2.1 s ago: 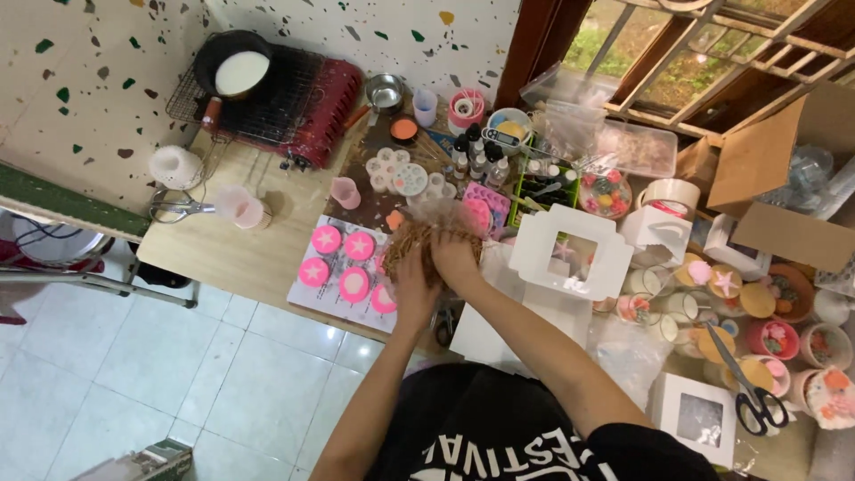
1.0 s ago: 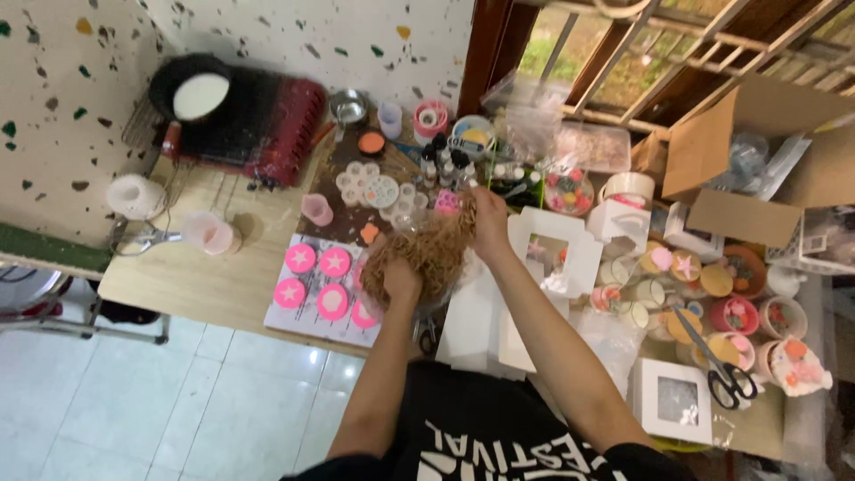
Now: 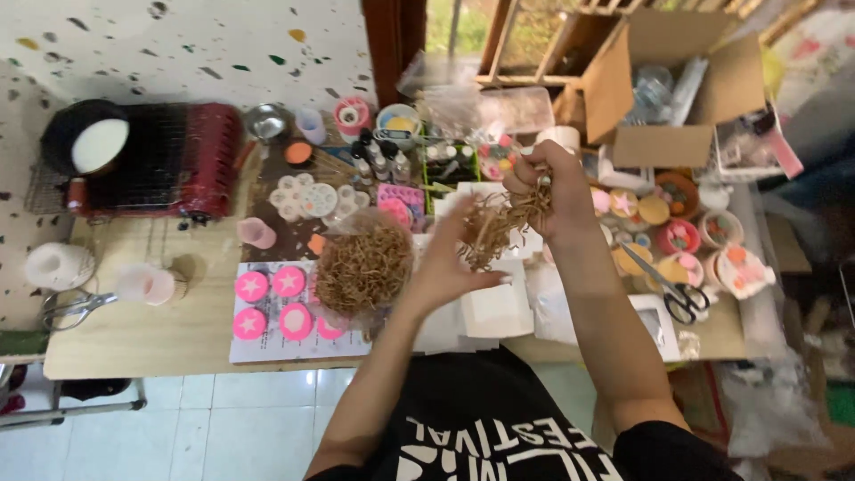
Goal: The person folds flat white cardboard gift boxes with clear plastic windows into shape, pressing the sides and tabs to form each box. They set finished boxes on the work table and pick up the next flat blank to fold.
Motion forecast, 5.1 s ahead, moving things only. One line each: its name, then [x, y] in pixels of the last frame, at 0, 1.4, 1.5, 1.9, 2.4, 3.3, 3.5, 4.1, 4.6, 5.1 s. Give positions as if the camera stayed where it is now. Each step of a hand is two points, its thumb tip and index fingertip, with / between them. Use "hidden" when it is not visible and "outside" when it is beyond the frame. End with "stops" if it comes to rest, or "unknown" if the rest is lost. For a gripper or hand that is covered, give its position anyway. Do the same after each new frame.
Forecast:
handful of brown shredded paper: [505, 218] [491, 267] [491, 268] [484, 295] [484, 295] [484, 295] [484, 295] [484, 295] [484, 295] [499, 284]
handful of brown shredded paper: hidden hidden hidden hidden hidden [406, 234] [466, 203] [494, 286] [491, 287] [497, 281]
left hand: [493, 270]/[474, 193] [481, 290]/[483, 266] [486, 290]/[486, 269] [364, 290]/[356, 289] [388, 265]/[378, 245] [382, 264]/[371, 251] [388, 260]/[377, 248] [446, 277]/[444, 258] [430, 280]/[431, 271] [480, 286]/[485, 273]
right hand: [534, 153]/[553, 169] [493, 294]/[496, 266] [489, 297]/[494, 270] [389, 269]/[372, 243] [404, 256]/[405, 253] [419, 193]/[419, 199] [492, 127]/[497, 147] [516, 265]/[509, 275] [492, 297]/[490, 288] [498, 315]/[498, 300]

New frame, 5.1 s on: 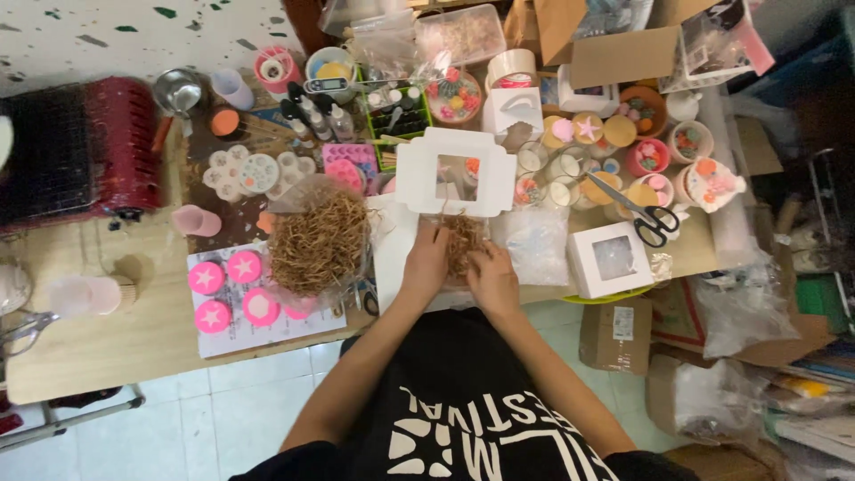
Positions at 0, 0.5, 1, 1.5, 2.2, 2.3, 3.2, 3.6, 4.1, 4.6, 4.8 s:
white window gift box: [454, 208] [454, 208] [454, 208] [454, 208] [454, 208] [454, 208] [453, 207] [425, 176] [400, 165] [417, 159] [432, 164]
bubble wrap bundle: [536, 246] [536, 246] [536, 246] [536, 246] [536, 246] [536, 246] [536, 246] [536, 246] [529, 243] [566, 235] [543, 216]
handful of brown shredded paper: [460, 244] [454, 237] [468, 258] [461, 247] [469, 247] [465, 238] [458, 246] [440, 216] [418, 216] [431, 211] [440, 218]
handful of brown shredded paper: [461, 238] [453, 233] [466, 249] [460, 240] [466, 240] [465, 240] [457, 242] [439, 211] [418, 211] [435, 206] [444, 213]
left hand: [444, 247]/[447, 232] [442, 253]/[435, 229] [437, 264]/[451, 236] [444, 256]/[444, 242] [448, 259]/[451, 247] [460, 255]/[462, 228] [395, 253]/[396, 246] [401, 220]/[400, 200] [373, 223]/[383, 214] [389, 221]/[393, 201] [407, 223]/[410, 194]
right hand: [468, 272]/[465, 257] [464, 257]/[463, 238] [489, 236]/[488, 227] [471, 262]/[467, 237] [464, 275]/[469, 251] [471, 261]/[474, 235] [498, 268]/[502, 272] [509, 249]/[504, 242] [538, 256]/[573, 252] [586, 258]/[595, 237] [570, 238]/[572, 208]

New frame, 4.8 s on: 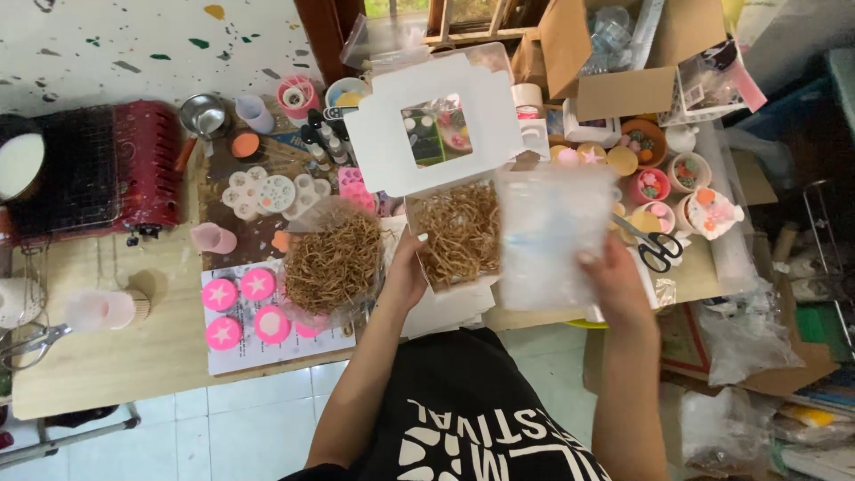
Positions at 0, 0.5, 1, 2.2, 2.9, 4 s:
white window gift box: [448, 184] [461, 194] [451, 197] [427, 232] [427, 232] [430, 239]
bubble wrap bundle: [552, 237] [471, 246] [462, 247] [431, 271] stops
left hand: [422, 240]/[424, 212] [432, 246]/[436, 219] [425, 249]/[433, 228] [416, 300]/[414, 237] [411, 270]/[415, 241] [379, 213]/[345, 184]
right hand: [580, 257]/[580, 228] [486, 255]/[501, 219] [491, 254]/[508, 246] [454, 300]/[432, 239] [450, 301]/[423, 235] [486, 192]/[502, 171]

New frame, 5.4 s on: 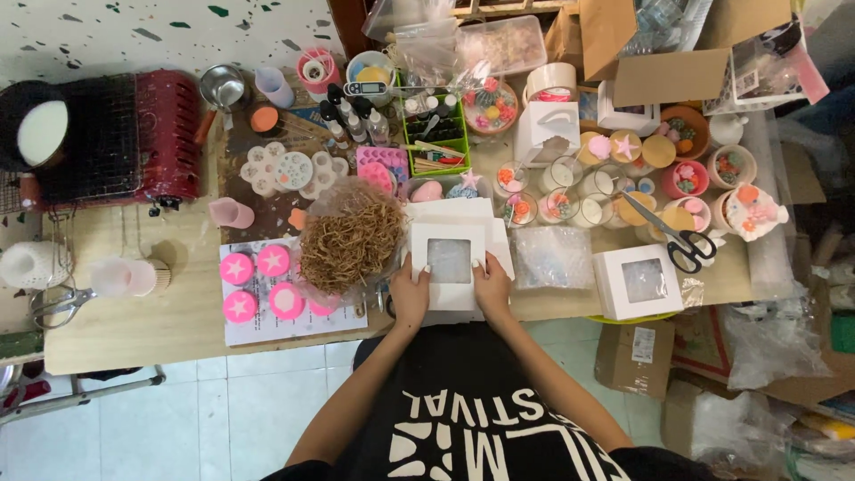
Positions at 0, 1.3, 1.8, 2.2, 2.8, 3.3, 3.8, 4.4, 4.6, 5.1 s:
white window gift box: [449, 263] [511, 259] [568, 232] [577, 223] [616, 159] [590, 165] [605, 134] [629, 95] [642, 86] [608, 67]
bubble wrap bundle: [449, 261] [511, 250] [580, 221] [592, 214] hidden hidden hidden [622, 59] [631, 51] [587, 49]
left hand: [427, 270]/[409, 252] [461, 255]/[438, 213] [497, 222]/[501, 182] [502, 206]/[563, 190] [534, 188]/[569, 154] [545, 186]/[590, 161] [534, 187]/[567, 146] [589, 186]/[574, 148] [610, 201]/[602, 155] [605, 204]/[583, 156]
right hand: [474, 262]/[479, 249] [555, 260]/[549, 226] [642, 248]/[627, 207] [662, 229]/[661, 178] [638, 229]/[622, 101] [695, 183]/[599, 105] [658, 242]/[624, 147] [671, 224]/[779, 132] [710, 204]/outside [706, 225]/[748, 198]

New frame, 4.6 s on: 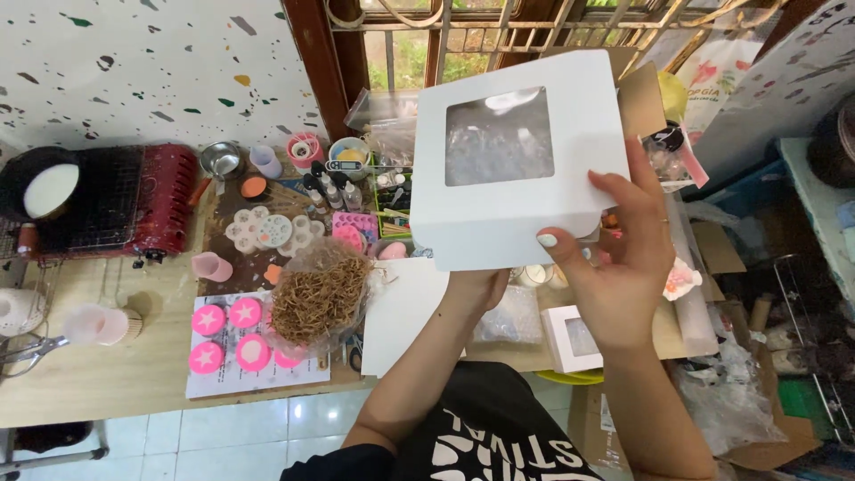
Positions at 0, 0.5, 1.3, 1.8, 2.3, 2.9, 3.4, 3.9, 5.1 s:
white window gift box: [518, 163] [499, 151] [497, 156] [499, 152] [500, 150] [502, 150] [499, 155] [479, 164] [473, 189]
bubble wrap bundle: [498, 140] [475, 138] [471, 149] [466, 151] [471, 149] [477, 149] [469, 153] [457, 158] [459, 170]
left hand: [512, 245]/[506, 212] [512, 249]/[496, 214] [502, 245]/[492, 223] [503, 245]/[498, 241] [505, 246]/[500, 247] [505, 263]/[491, 243] [494, 254]/[486, 245] [491, 257]/[480, 233] [388, 226]/[438, 202]
right hand: [540, 233]/[601, 177] [548, 251]/[568, 231] [498, 263]/[522, 227] [479, 257]/[498, 244] [468, 259]/[501, 235] [468, 254]/[604, 175] [467, 255]/[573, 187] [521, 246]/[547, 211] [515, 304]/[549, 286]

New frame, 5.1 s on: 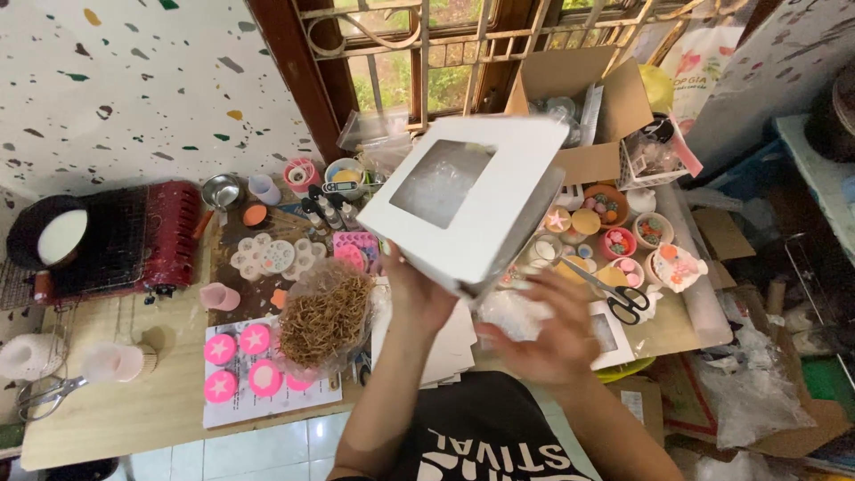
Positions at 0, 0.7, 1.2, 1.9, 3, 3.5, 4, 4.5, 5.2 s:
white window gift box: [461, 200] [448, 248] [453, 258] [451, 253] [507, 188] [484, 204] [500, 228] [585, 256] [578, 276]
bubble wrap bundle: [445, 183] [442, 243] [438, 254] [441, 246] [494, 204] [484, 196] [505, 221] [537, 265] [578, 322]
left hand: [379, 244]/[429, 216] [414, 211]/[444, 205] [417, 207]/[446, 197] [417, 222]/[446, 214] [417, 240]/[493, 209] [419, 233]/[496, 213] [485, 285]/[490, 255] [430, 258]/[499, 213] [507, 246]/[490, 212]
right hand: [507, 313]/[537, 293] [558, 246]/[545, 189] [543, 251]/[547, 199] [533, 295]/[536, 227] [554, 252]/[586, 195] [550, 270]/[589, 236] [578, 306]/[584, 202] [656, 262]/[620, 205] [604, 261]/[584, 226]

